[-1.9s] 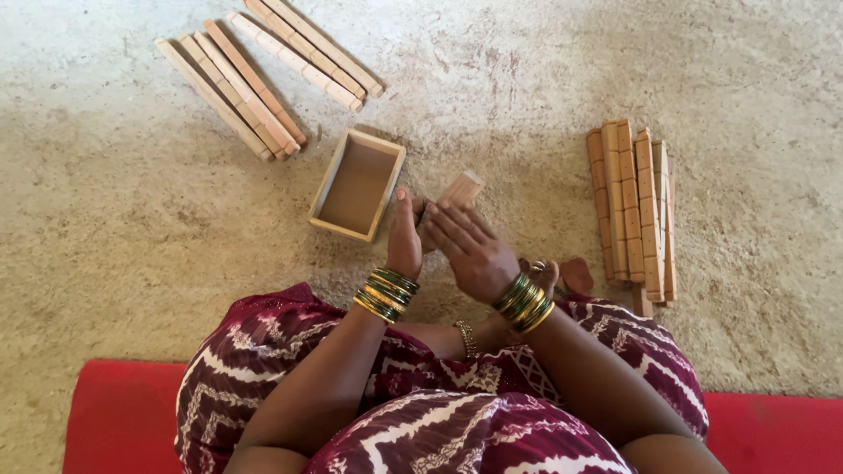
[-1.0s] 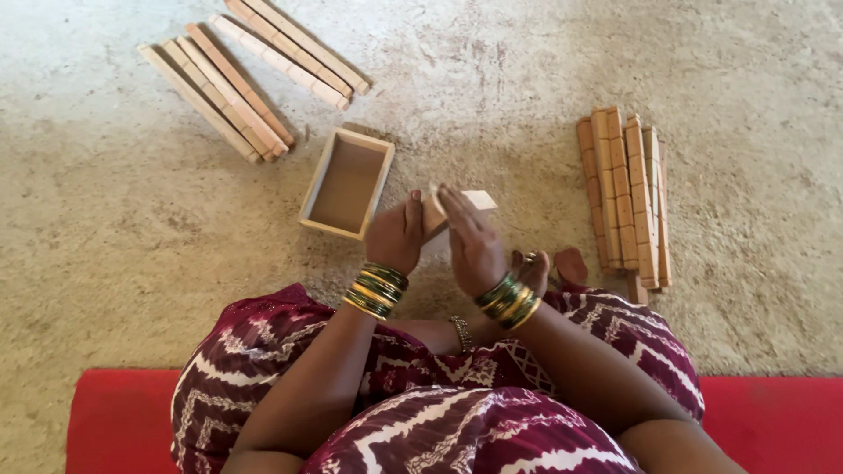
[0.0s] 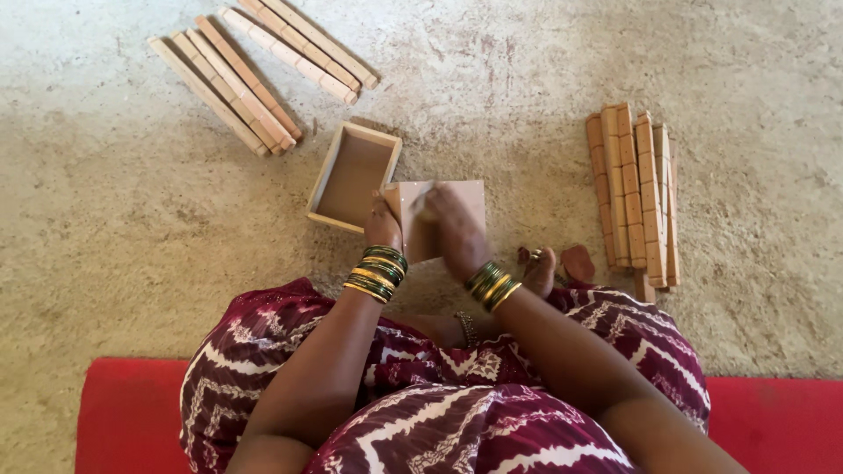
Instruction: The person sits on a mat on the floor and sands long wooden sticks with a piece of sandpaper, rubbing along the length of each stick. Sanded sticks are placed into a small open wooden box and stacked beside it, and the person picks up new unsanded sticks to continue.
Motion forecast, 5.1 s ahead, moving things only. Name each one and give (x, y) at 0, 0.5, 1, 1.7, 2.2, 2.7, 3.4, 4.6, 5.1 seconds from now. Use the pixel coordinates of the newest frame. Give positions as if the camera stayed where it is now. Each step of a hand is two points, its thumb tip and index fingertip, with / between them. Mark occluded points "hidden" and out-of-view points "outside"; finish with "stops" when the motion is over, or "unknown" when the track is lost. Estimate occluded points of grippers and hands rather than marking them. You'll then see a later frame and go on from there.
small open wooden box: (436, 220) (464, 204) (439, 217) (451, 223) (453, 225) (453, 225) (452, 225) (501, 148) (552, 169)
small piece of sandpaper: (425, 204) (534, 166) (473, 201) hidden hidden hidden (464, 206) (505, 190) (565, 221)
left hand: (370, 184)/(396, 194) (405, 186)/(413, 189) (421, 185)/(412, 174) (424, 190)/(423, 183) (428, 191)/(427, 180) (424, 190)/(404, 158) (425, 191)/(413, 168) (422, 198)/(432, 192) (436, 204)/(437, 198)
right hand: (451, 219)/(430, 190) (536, 173)/(528, 155) (477, 196)/(477, 193) (461, 230)/(463, 228) (471, 212)/(466, 205) (458, 249)/(457, 250) (468, 214)/(464, 209) (504, 193)/(506, 198) (567, 219)/(573, 214)

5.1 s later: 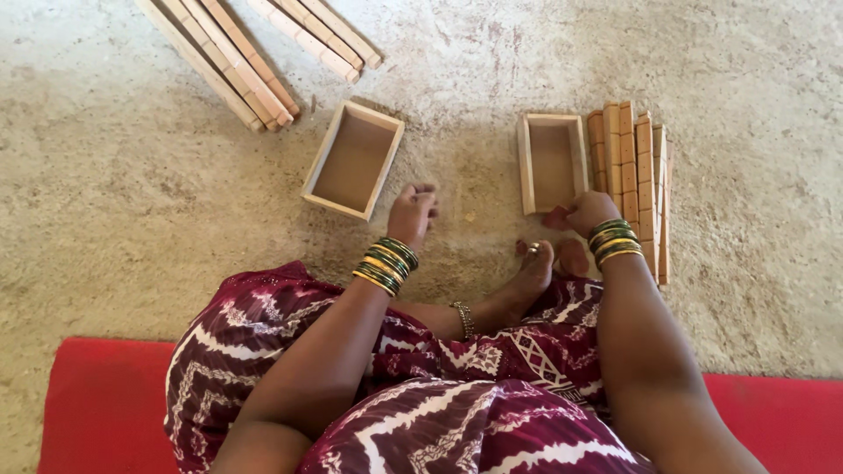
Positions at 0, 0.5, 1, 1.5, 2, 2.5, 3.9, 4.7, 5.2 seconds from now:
small open wooden box: (353, 159) (354, 156) (396, 184) (457, 206) (448, 208) (452, 205) (446, 200) (459, 195) (442, 193)
small piece of sandpaper: (557, 217) (564, 208) (511, 189) (421, 209) (468, 172) (499, 159) (439, 180) (449, 177) (478, 161)
left hand: (432, 193)/(433, 187) (408, 208)/(365, 185) (410, 216)/(404, 198) (395, 187)/(407, 220) (382, 174)/(417, 207) (409, 183)/(405, 201) (384, 172)/(402, 206) (434, 197)/(445, 194) (371, 161)/(400, 196)
right hand: (560, 215)/(566, 210) (576, 209)/(577, 201) (495, 185)/(514, 191) (429, 222)/(416, 216) (472, 187)/(459, 172) (505, 164)/(494, 156) (458, 207)/(431, 196) (468, 188)/(451, 177) (485, 171)/(473, 162)

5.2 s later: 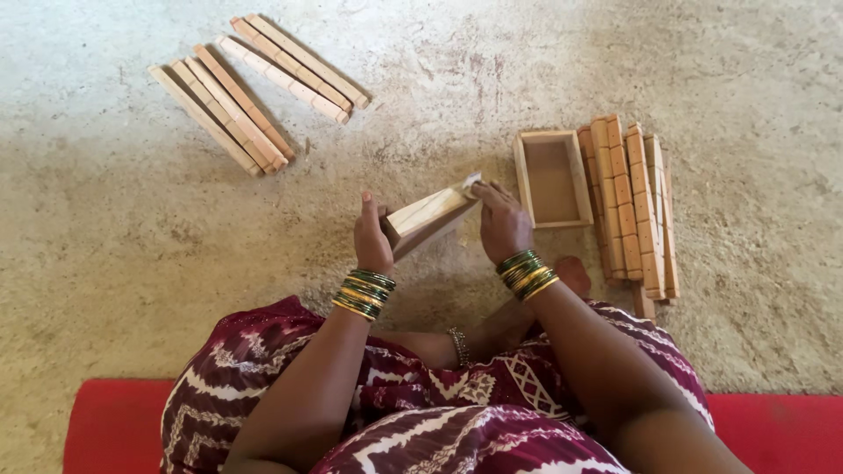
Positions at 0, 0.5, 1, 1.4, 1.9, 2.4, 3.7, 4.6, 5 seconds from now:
small open wooden box: (431, 220) (435, 218) (426, 260) (429, 232) (429, 231) (455, 237) (442, 218) (473, 238) (459, 229)
small piece of sandpaper: (472, 186) (487, 185) (454, 198) (418, 212) (451, 191) hidden (436, 238) (476, 193) (452, 215)
left hand: (366, 194)/(397, 226) (392, 198)/(391, 224) (437, 253)/(446, 222) (379, 197)/(393, 235) (387, 197)/(391, 235) (395, 202)/(414, 235) (418, 195)/(416, 180) (453, 207)/(447, 186) (437, 202)/(425, 185)
right hand: (479, 195)/(467, 187) (487, 189)/(477, 173) (466, 200)/(455, 197) (452, 228)/(428, 217) (468, 205)/(455, 194) (473, 216)/(463, 211) (451, 252)/(440, 246) (482, 221)/(475, 209) (457, 238)/(452, 229)

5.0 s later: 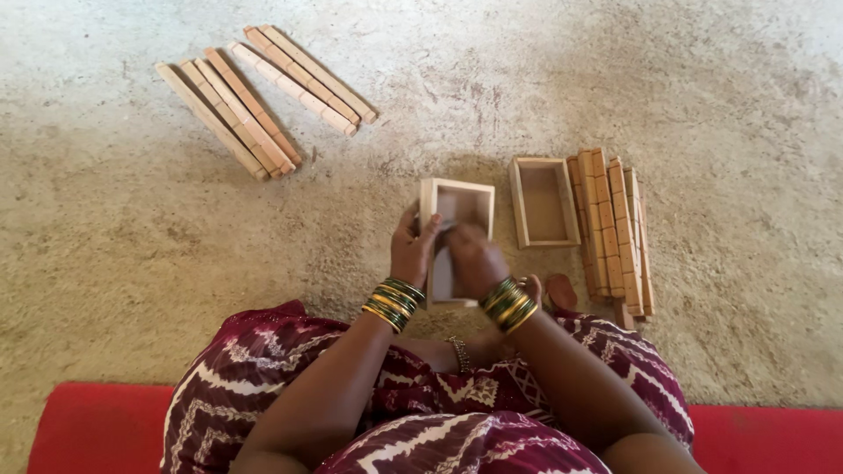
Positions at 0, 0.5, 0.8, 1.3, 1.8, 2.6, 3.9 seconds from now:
small open wooden box: (457, 242) (414, 233) (422, 230) (526, 187) (558, 192) stops
small piece of sandpaper: (448, 229) (441, 251) (429, 284) (507, 237) hidden hidden hidden
left hand: (436, 216)/(423, 199) (387, 206)/(377, 204) (381, 206)/(379, 207) (416, 223)/(425, 219) (429, 225)/(435, 220) (426, 214)/(423, 212) (242, 172)/(241, 175)
right hand: (451, 252)/(447, 243) (440, 275)/(438, 276) (432, 295)/(427, 291) (507, 239)/(505, 238) (532, 235)/(524, 230) (478, 292)/(484, 291) (488, 301)/(487, 296)

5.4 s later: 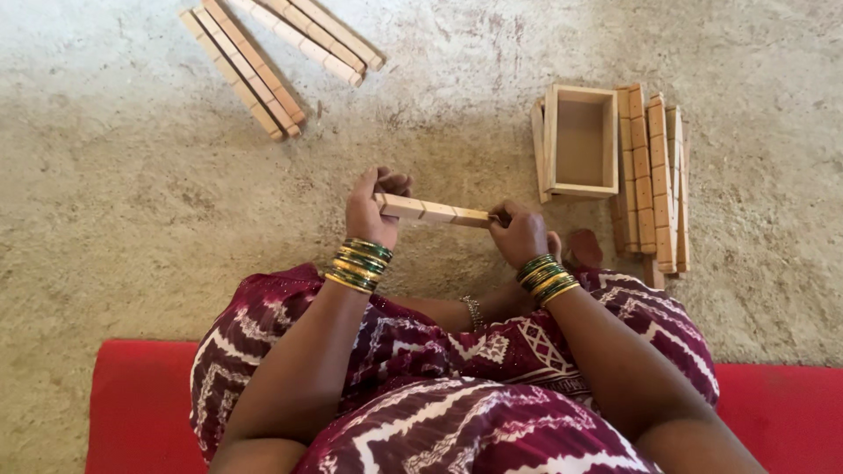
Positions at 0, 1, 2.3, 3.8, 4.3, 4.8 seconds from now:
small piece of sandpaper: (497, 216) hidden (454, 203) (443, 222) (441, 156) (440, 96)
long notched wooden stick: (435, 212) (432, 200) (418, 195) (406, 173) (433, 184) (448, 195)
left hand: (370, 173)/(383, 175) (355, 156)/(364, 158) (316, 142)/(348, 165) (411, 159)/(424, 163) (432, 171)/(449, 170) (437, 180)/(457, 190)
right hand: (491, 218)/(492, 211) (400, 203)/(399, 183) (447, 205)/(456, 201) (433, 231)/(437, 202) (427, 179)/(422, 141) (426, 105)/(429, 78)

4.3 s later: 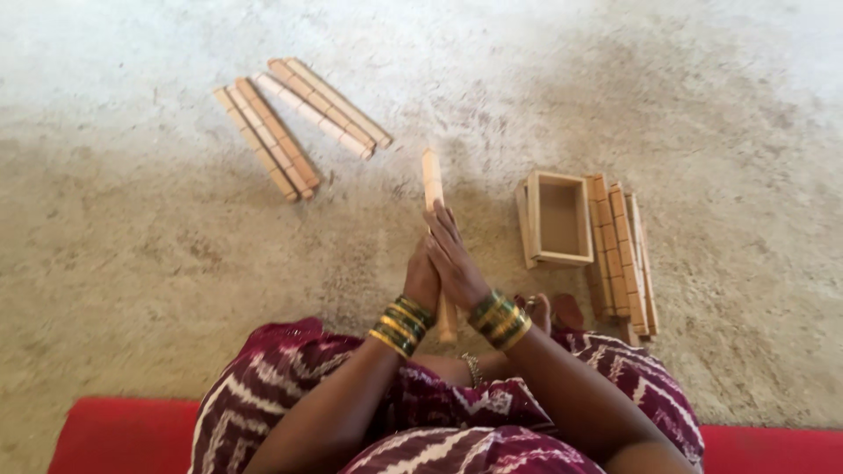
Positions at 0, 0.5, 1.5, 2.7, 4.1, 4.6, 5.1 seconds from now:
small piece of sandpaper: (442, 222) (440, 171) (513, 171) (462, 334) hidden hidden hidden
long notched wooden stick: (439, 245) (448, 258) (496, 203) (381, 250) (632, 216) (633, 235) (640, 226)
left hand: (432, 235)/(447, 235) (435, 243)/(451, 253) (471, 267)/(463, 255) (280, 179)/(340, 205) (392, 206)/(400, 202) (393, 211)/(401, 209) (395, 205)/(393, 203)
right hand: (429, 242)/(426, 208) (429, 178)/(430, 155) (521, 130)/(516, 139) (454, 345)/(446, 336) (632, 254)/(649, 257) (627, 277)/(652, 274) (633, 248)/(654, 222)

